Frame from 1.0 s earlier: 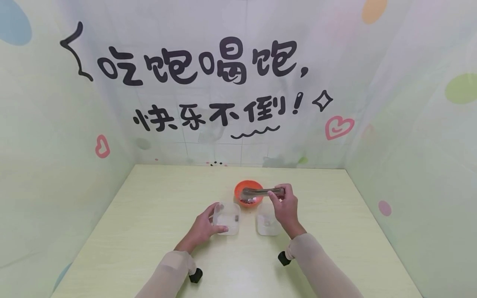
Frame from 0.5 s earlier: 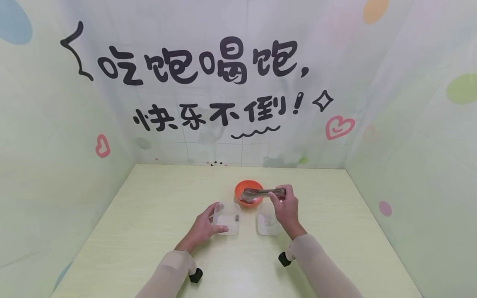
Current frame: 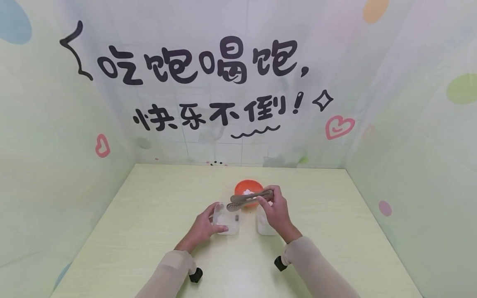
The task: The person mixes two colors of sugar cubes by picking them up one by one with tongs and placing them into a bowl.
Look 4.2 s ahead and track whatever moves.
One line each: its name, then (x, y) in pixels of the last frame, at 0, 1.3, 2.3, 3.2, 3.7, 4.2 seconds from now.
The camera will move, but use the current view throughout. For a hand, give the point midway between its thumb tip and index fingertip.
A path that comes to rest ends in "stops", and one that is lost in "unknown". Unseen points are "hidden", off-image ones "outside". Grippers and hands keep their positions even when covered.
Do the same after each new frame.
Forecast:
metal tongs: (250, 199) (240, 205) (240, 207) (239, 207) (241, 206) (242, 204)
right hand: (254, 193) (236, 199) (236, 201) (233, 203) (237, 201) (243, 198)

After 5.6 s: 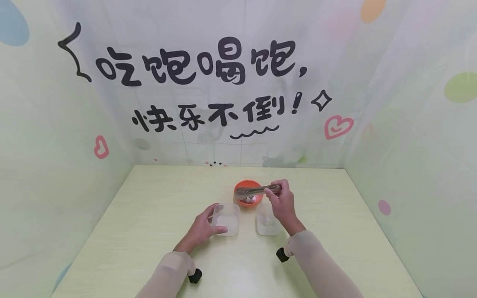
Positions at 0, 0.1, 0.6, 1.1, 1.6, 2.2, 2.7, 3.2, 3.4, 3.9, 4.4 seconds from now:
metal tongs: (258, 190) (259, 190) (262, 191) (260, 191) (248, 192) (241, 196) (239, 197) stops
right hand: (262, 186) (263, 186) (265, 188) (263, 187) (249, 189) (241, 194) (238, 194) (237, 196) stops

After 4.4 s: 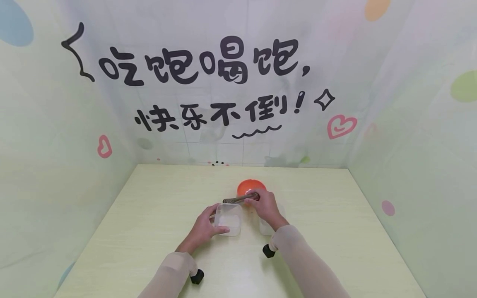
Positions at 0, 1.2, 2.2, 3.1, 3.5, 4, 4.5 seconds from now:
metal tongs: (241, 199) (256, 189) (267, 191) (283, 188) (289, 189) (291, 190) (295, 192)
right hand: (239, 198) (257, 186) (268, 190) (284, 189) (290, 191) (294, 192) (297, 195)

